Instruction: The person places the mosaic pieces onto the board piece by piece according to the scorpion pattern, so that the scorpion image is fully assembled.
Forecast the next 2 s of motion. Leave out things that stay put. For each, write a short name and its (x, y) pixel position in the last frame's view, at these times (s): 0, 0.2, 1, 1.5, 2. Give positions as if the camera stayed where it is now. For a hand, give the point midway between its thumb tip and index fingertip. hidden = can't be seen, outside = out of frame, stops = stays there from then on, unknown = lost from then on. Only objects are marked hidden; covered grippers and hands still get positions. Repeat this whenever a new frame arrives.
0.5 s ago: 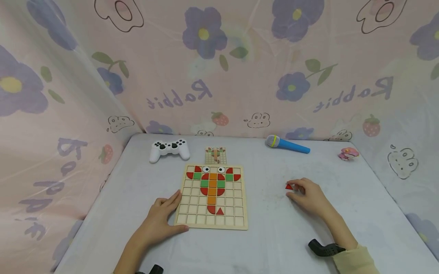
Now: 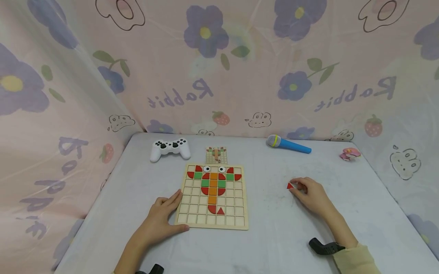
red triangular mosaic piece: (290, 186) (290, 185) (232, 207) (222, 219) (221, 220)
right hand: (293, 187) (291, 187) (231, 209) (220, 221) (220, 223)

